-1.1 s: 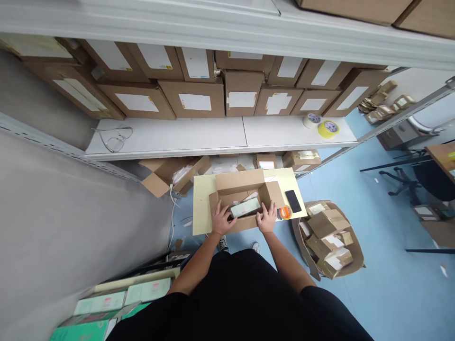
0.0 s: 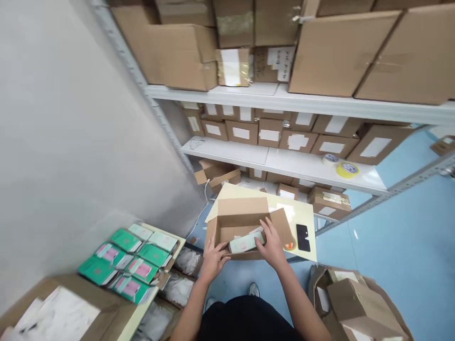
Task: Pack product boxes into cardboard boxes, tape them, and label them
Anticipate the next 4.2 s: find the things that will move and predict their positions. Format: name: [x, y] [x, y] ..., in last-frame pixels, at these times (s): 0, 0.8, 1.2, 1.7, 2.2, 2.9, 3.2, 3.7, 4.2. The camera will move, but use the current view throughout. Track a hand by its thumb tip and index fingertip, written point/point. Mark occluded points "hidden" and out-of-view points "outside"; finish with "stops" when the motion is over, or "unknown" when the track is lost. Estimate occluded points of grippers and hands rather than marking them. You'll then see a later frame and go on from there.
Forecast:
brown cardboard shipping box: [244, 230] outside outside outside outside outside outside [194, 284] [242, 239]
pale green product box: [246, 243] outside outside outside outside outside outside [198, 289] [245, 241]
bunch of white sachets: hidden hidden hidden hidden [67, 321] outside outside [197, 296] [244, 252]
left hand: [230, 257]/[230, 256] outside outside outside outside outside outside [191, 323]/[192, 325] [229, 265]/[229, 266]
right hand: [258, 237]/[260, 221] outside outside [95, 328]/[91, 312] [69, 319]/[66, 318] outside outside [214, 276]/[210, 260] [258, 238]/[258, 225]

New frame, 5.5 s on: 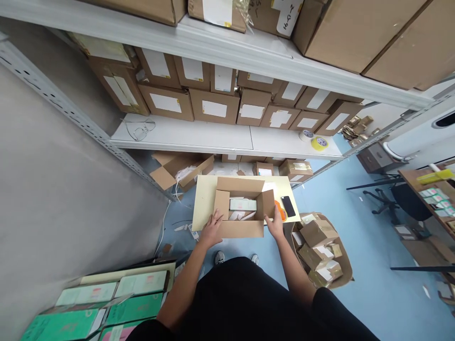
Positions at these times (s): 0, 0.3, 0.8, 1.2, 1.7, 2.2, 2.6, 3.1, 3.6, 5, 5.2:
orange and blue tape dispenser: [280, 210] [280, 210] [280, 210] [280, 210] [280, 210] [276, 208] [277, 208] [252, 203] [254, 206] [252, 203] [249, 203]
left hand: [222, 240]/[225, 216] [221, 240]/[223, 217] [220, 210]/[207, 197] [229, 189]/[227, 173] [237, 214]/[227, 198] [239, 218]/[226, 199] [241, 219]/[226, 200] [241, 220]/[228, 200] [246, 194]/[245, 192] [211, 192]/[212, 193] [209, 196]/[209, 199]
right hand: [266, 214]/[274, 203] [248, 229]/[252, 215] [256, 214]/[262, 207] [255, 213]/[262, 203] [254, 212]/[261, 204] [274, 212]/[276, 210] [275, 212]/[277, 211] [253, 208]/[252, 205] [255, 213]/[253, 209] [255, 206]/[258, 205] [250, 202]/[255, 203]

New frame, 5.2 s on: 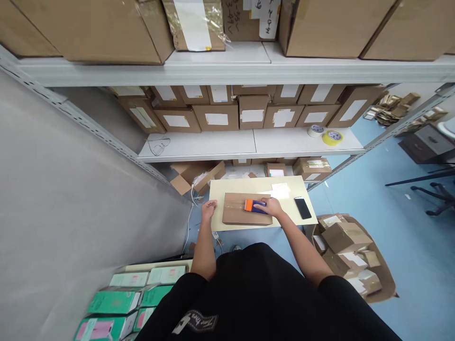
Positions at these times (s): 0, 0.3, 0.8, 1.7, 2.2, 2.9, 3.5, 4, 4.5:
brown cardboard shipping box: [246, 209] [246, 209] [246, 209] [248, 208] [243, 209] [234, 211] [260, 211] [230, 207] [237, 212]
orange and blue tape dispenser: [255, 206] [252, 206] [248, 206] [292, 208] [256, 204] [236, 205] [305, 221] [248, 206] [237, 208]
left hand: [217, 200]/[217, 203] [222, 204]/[222, 207] [220, 207]/[220, 208] [229, 202]/[227, 202] unknown
right hand: [254, 205]/[260, 206] [251, 204]/[259, 206] [246, 205]/[256, 205] [287, 208]/[298, 210] [253, 202]/[265, 205] [234, 206]/[247, 203] [301, 218]/[314, 226] [246, 203]/[257, 209] [235, 205]/[245, 207]

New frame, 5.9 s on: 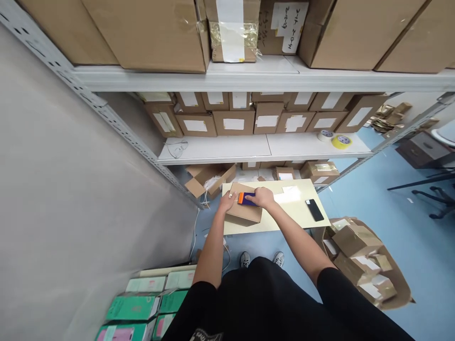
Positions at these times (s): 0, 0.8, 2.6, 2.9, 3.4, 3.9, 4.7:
brown cardboard shipping box: [244, 205] [248, 205] [255, 193] stops
orange and blue tape dispenser: [247, 199] [274, 207] [293, 212] stops
white adhesive label: hidden hidden [277, 196] [277, 196] [282, 195] [281, 198] [308, 185]
left hand: [237, 192]/[234, 191] [238, 195]/[236, 196] [245, 201]/[240, 198] [268, 194]/[266, 188] [280, 198]/[278, 191] [280, 194]/[279, 194] [307, 183]/[303, 184]
right hand: [246, 196]/[256, 196] [274, 206]/[281, 207] [277, 201]/[273, 198] [289, 193]/[286, 189] [289, 197]/[286, 195] [288, 198]/[287, 193] [319, 184]/[316, 186]

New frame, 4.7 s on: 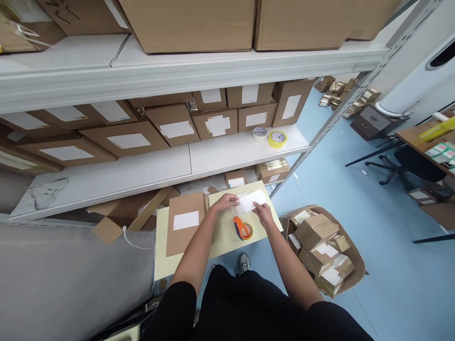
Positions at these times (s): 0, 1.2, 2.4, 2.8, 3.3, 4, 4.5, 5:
white adhesive label: [247, 203] [219, 220] [216, 231] [214, 230] [202, 233] [147, 230] [122, 236] [156, 229]
white label backing paper: hidden hidden hidden hidden hidden [102, 261] [76, 280] hidden
left hand: [241, 205]/[240, 204] [217, 230]/[217, 229] [215, 235]/[212, 226] [205, 235]/[213, 231] [187, 239]/[192, 240] [90, 272]/[105, 264] [74, 286]/[88, 281] [159, 248]/[154, 238]
right hand: [255, 202]/[256, 202] [228, 217]/[229, 206] [216, 238]/[215, 237] [217, 235]/[219, 235] [206, 237]/[212, 237] [136, 231]/[146, 225] [105, 238]/[117, 237] [152, 239]/[160, 240]

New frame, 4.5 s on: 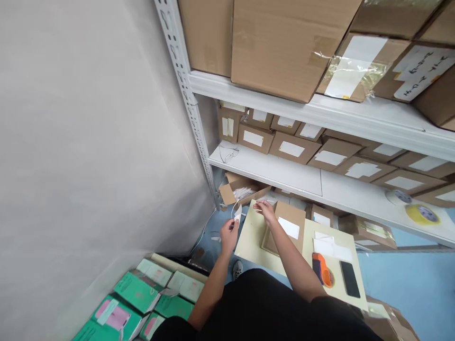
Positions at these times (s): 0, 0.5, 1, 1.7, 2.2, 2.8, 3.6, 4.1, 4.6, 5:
brown cardboard shipping box: [286, 230] [286, 230] [286, 230] [287, 224] [286, 226] [288, 222] [285, 222] [329, 236] [447, 340] outside
white adhesive label: [258, 205] [283, 216] [293, 224] [294, 228] [294, 229] [291, 222] hidden hidden hidden hidden
left hand: [239, 220]/[240, 221] [284, 233]/[283, 223] [287, 231]/[280, 230] [290, 235]/[285, 233] [294, 234]/[295, 223] [294, 229]/[292, 217] [279, 230]/[272, 214] [315, 244]/[311, 220] [421, 329]/[413, 296] outside
right hand: [257, 200]/[258, 203] [287, 224]/[287, 228] [296, 234]/[293, 236] [299, 240]/[302, 239] [300, 240]/[296, 241] [305, 242]/[300, 239] [297, 244]/[300, 240] [337, 267]/[336, 258] outside outside

